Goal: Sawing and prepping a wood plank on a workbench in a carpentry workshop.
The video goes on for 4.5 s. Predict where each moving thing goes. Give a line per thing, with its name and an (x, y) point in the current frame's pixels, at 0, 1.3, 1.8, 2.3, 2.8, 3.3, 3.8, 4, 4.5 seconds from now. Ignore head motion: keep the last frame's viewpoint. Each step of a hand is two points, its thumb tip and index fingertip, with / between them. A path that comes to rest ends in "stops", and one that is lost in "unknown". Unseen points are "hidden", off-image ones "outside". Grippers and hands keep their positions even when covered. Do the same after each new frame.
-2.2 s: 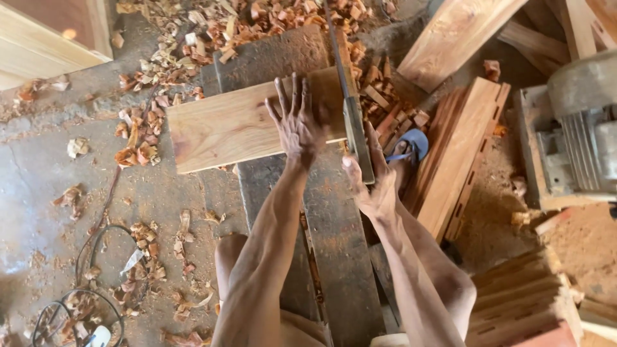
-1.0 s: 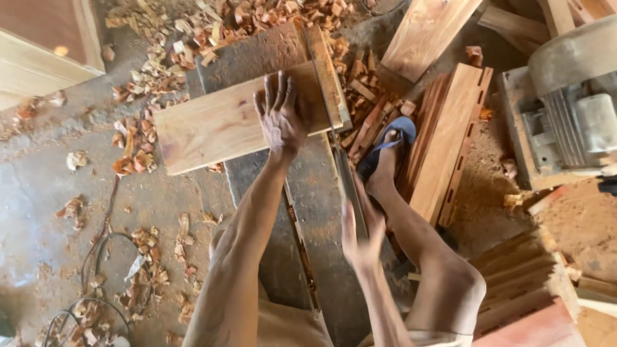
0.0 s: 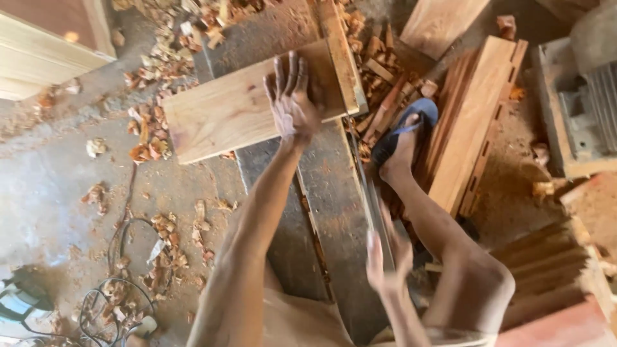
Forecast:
hand saw: (361, 164) (362, 173) (376, 223) (367, 178) (340, 85) (356, 132) (374, 218) (345, 92) (374, 197)
right hand: (372, 232)/(383, 203) (374, 243)/(387, 213) (403, 343)/(414, 317) (379, 251)/(393, 221) (352, 147)/(358, 126) (378, 203)/(375, 171) (397, 318)/(407, 289) (357, 156)/(364, 128) (389, 287)/(401, 260)

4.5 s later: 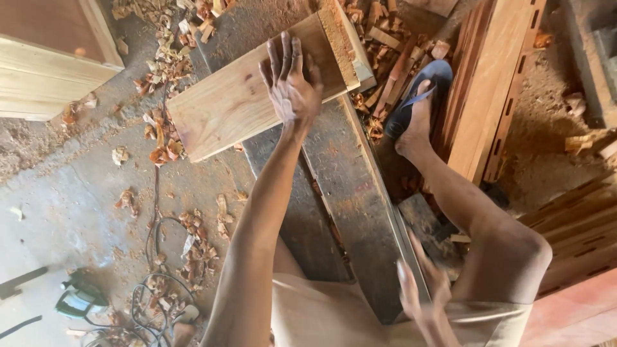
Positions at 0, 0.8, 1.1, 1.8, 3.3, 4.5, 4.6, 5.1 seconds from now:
hand saw: (380, 173) (337, 68) (377, 172) (388, 203) (361, 126) (382, 182) (363, 136) (385, 183)
right hand: (403, 262)/(414, 235) (358, 133)/(362, 104) (404, 262)/(412, 230) (419, 303)/(425, 278) (382, 199)/(383, 168) (417, 277)/(422, 255) (388, 211)/(394, 183) (421, 282)/(419, 263)

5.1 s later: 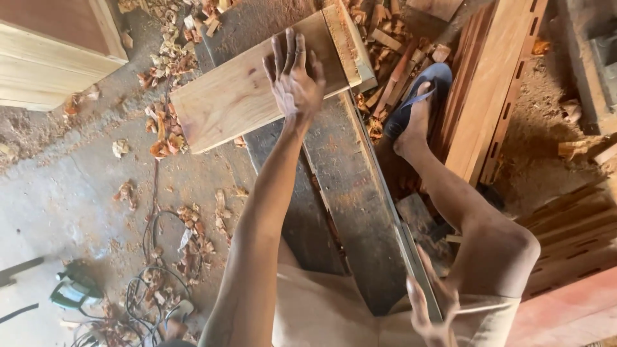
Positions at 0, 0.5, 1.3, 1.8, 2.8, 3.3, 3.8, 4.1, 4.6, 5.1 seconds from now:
light wooden plank: (264, 79) (261, 74) (259, 80) (258, 76) (254, 131) (261, 97) (278, 127) (286, 111) (281, 127) (265, 75)
hand saw: (386, 181) (355, 103) (441, 104) (533, 102) (514, 114) (502, 129) (490, 148) (489, 183) (479, 187) (490, 169)
left hand: (310, 49)/(296, 28) (304, 50)/(293, 27) (312, 28)/(285, 6) (306, 122)/(277, 57) (277, 129)/(268, 110) (232, 116)/(242, 115) (206, 167)/(201, 164) (214, 148)/(202, 139) (337, 149)/(318, 117) (320, 91)/(301, 60)
right hand: (417, 279)/(416, 260) (376, 180)/(384, 153) (476, 238)/(484, 206) (556, 187)/(526, 200) (539, 182)/(512, 187) (535, 188)/(511, 193) (548, 234)/(513, 249) (545, 280)/(509, 276) (534, 267)/(501, 275) (542, 255)/(512, 257)

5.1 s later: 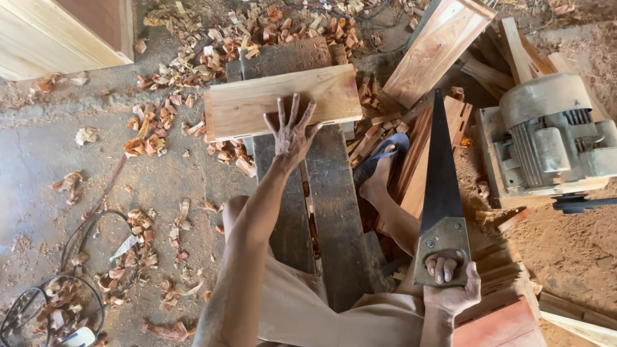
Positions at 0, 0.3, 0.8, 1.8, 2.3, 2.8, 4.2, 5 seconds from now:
light wooden plank: (282, 103) (282, 103) (278, 104) (273, 104) (271, 104) (270, 105) (272, 108) (278, 105)
hand saw: (442, 198) (445, 200) (442, 200) (357, 91) (354, 88) (352, 93) (349, 94) (352, 103)
left hand: (322, 126)/(313, 100) (318, 130)/(312, 101) (311, 139)/(308, 81) (332, 72)/(322, 74) (331, 72)/(322, 80) (331, 74)/(323, 84) (331, 67)/(323, 78) (332, 68)/(324, 80)
right hand: (475, 265)/(455, 266) (477, 266)/(458, 259) (471, 261)/(449, 271) (366, 144)/(374, 129) (362, 138)/(371, 124) (361, 143)/(370, 128) (360, 147)/(368, 129) (370, 160)/(381, 143)

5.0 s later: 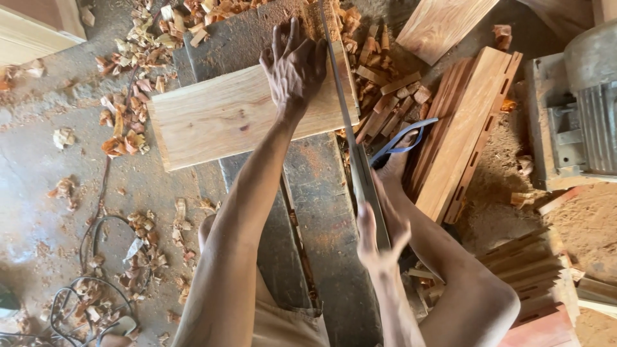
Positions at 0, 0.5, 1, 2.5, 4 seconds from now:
hand saw: (347, 120) (366, 200) (359, 104) (341, 91) (350, 144)
left hand: (320, 43)/(313, 60) (325, 46)/(317, 53) (317, 43)/(314, 41) (301, 80)/(281, 56) (300, 83)/(283, 59)
right hand: (375, 211)/(392, 180) (390, 299)/(391, 274) (375, 188)/(378, 166) (351, 162)/(363, 132) (379, 234)/(378, 197)

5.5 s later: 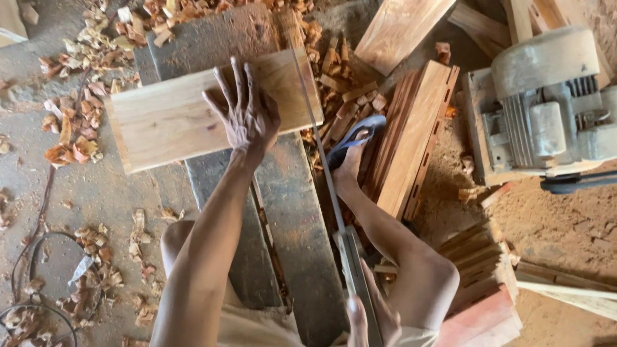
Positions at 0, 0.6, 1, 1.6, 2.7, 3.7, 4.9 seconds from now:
hand saw: (333, 193) (335, 210) (302, 72) (302, 82) (332, 189) (313, 107) (305, 73)
right hand: (358, 289)/(365, 261) (361, 310)/(374, 284) (315, 134)/(342, 122) (317, 144)/(337, 125) (361, 290)/(366, 264) (329, 186)/(350, 166) (319, 134)/(328, 106)

